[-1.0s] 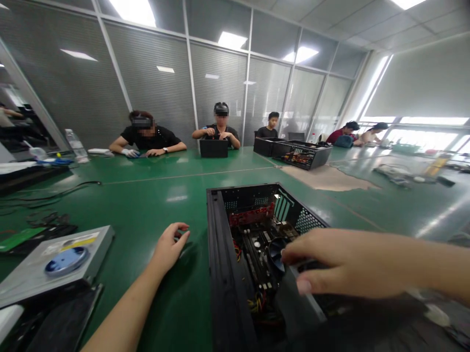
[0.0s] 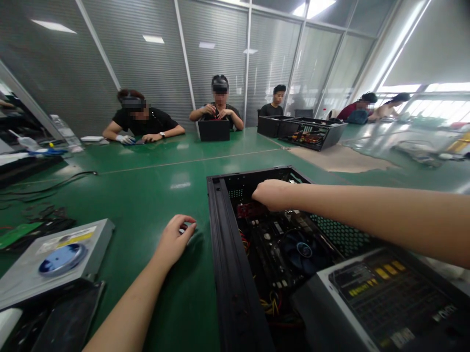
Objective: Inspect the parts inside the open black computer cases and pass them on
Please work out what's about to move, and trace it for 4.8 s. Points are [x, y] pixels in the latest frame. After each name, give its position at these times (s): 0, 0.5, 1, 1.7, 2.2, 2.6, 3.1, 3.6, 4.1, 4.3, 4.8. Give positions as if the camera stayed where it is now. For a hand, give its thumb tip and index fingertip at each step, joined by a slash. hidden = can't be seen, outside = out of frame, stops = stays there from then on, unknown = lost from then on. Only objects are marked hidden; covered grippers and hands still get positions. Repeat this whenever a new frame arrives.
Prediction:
open black computer case: [308, 272] [308, 272] [286, 244] [223, 123] stops
open black computer case: [214, 130] [214, 130] [214, 130] [214, 130] [214, 130] [214, 130] [214, 130] [214, 130] [311, 178] [323, 225] [304, 266]
left hand: [195, 224]/[195, 223] [191, 225]/[191, 223] [180, 221]/[176, 213] [181, 222]/[180, 215] [181, 227]/[179, 220] [187, 228]/[187, 218] [192, 228]/[192, 221] [195, 229]/[195, 222] [197, 224]/[197, 218] [195, 221]/[193, 216] [193, 224]/[193, 220]

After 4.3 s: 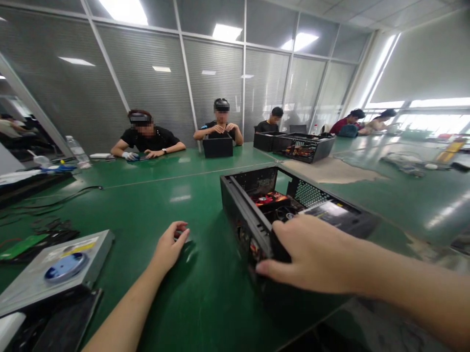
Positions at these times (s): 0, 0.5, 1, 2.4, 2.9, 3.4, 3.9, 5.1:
open black computer case: [218, 147] [218, 147] [218, 147] [218, 147] [218, 147] [218, 147] [218, 147] [271, 191]
open black computer case: [294, 230] [288, 272] [288, 272] [266, 253] [153, 153] stops
left hand: [190, 231]/[188, 226] [188, 234]/[188, 230] [191, 234]/[191, 235] [186, 233]/[187, 230] [166, 229]/[165, 225] [138, 228]/[149, 226] [88, 229]/[112, 215] [157, 227]/[163, 228]
right hand: [264, 263]/[284, 249] [256, 251]/[244, 221] [255, 210]/[241, 202] [267, 280]/[283, 288] [199, 212]/[200, 206] [241, 231]/[240, 229] [257, 214]/[255, 212] [266, 181]/[277, 182]

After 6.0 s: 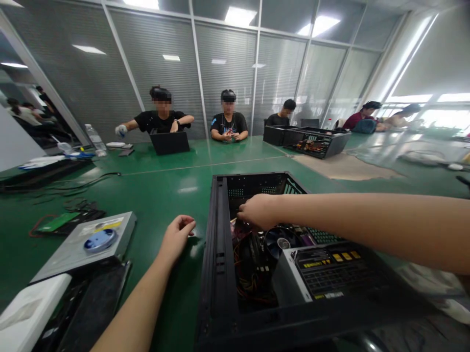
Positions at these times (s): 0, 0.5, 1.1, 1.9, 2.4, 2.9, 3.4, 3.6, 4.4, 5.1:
open black computer case: [294, 259] [294, 259] [294, 259] [294, 259] [265, 236] [169, 139] stops
left hand: [198, 222]/[194, 222] [201, 224]/[199, 224] [201, 226]/[199, 227] [195, 223]/[193, 221] [155, 210]/[149, 206] [177, 220]/[175, 211] [192, 223]/[194, 215] [194, 222]/[194, 216] [206, 228]/[206, 221] [197, 221]/[194, 212]
right hand: [256, 232]/[244, 220] [255, 197]/[242, 191] [260, 195]/[253, 197] [351, 278]/[338, 219] [310, 276]/[321, 227] [183, 188]/[195, 172] [246, 224]/[244, 214] [265, 214]/[263, 208] [265, 212]/[262, 209] [275, 200]/[275, 195]

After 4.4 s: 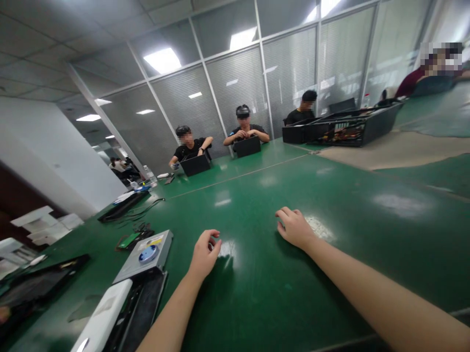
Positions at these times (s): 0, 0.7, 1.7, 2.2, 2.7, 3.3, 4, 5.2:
open black computer case: [248, 147] [248, 147] [248, 147] [248, 147] [281, 170] [300, 252] [304, 271] [304, 271]
left hand: [219, 242]/[220, 235] [213, 236]/[212, 227] [212, 242]/[210, 238] [215, 238]/[212, 237] [215, 235]/[212, 236] stops
right hand: [280, 222]/[276, 219] [286, 208]/[287, 202] [284, 212]/[287, 206] [265, 190]/[269, 181] [265, 165]/[275, 159] [356, 309]/[300, 230] [287, 238]/[266, 214] [275, 195]/[274, 195]

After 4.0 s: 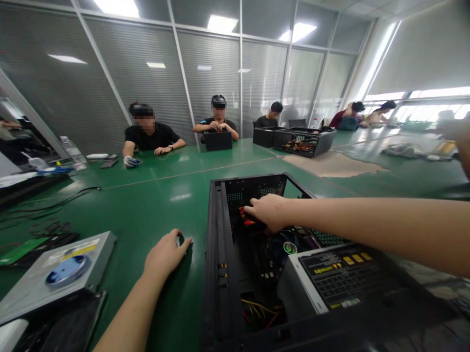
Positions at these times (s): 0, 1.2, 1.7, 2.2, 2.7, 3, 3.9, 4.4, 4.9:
open black computer case: [218, 141] [218, 141] [218, 141] [218, 141] [218, 141] [218, 141] [259, 195] [288, 263] [288, 263]
open black computer case: [297, 269] [297, 269] [297, 269] [166, 176] [148, 153] stops
left hand: [191, 238]/[183, 238] [190, 240]/[183, 239] [184, 238]/[180, 239] [144, 233]/[140, 228] [153, 233]/[149, 225] [158, 232]/[154, 225] [166, 231]/[163, 226] [172, 231]/[169, 228] [175, 231]/[173, 229]
right hand: [269, 236]/[247, 213] [259, 193]/[257, 193] unknown

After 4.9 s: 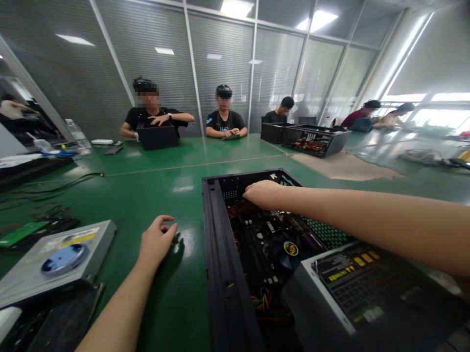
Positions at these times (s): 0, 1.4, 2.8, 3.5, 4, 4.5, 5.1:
open black computer case: [297, 269] hidden [166, 122] stops
left hand: [177, 224]/[174, 222] [174, 226]/[173, 224] [171, 227]/[168, 221] [176, 235]/[174, 229] [177, 234]/[175, 230] stops

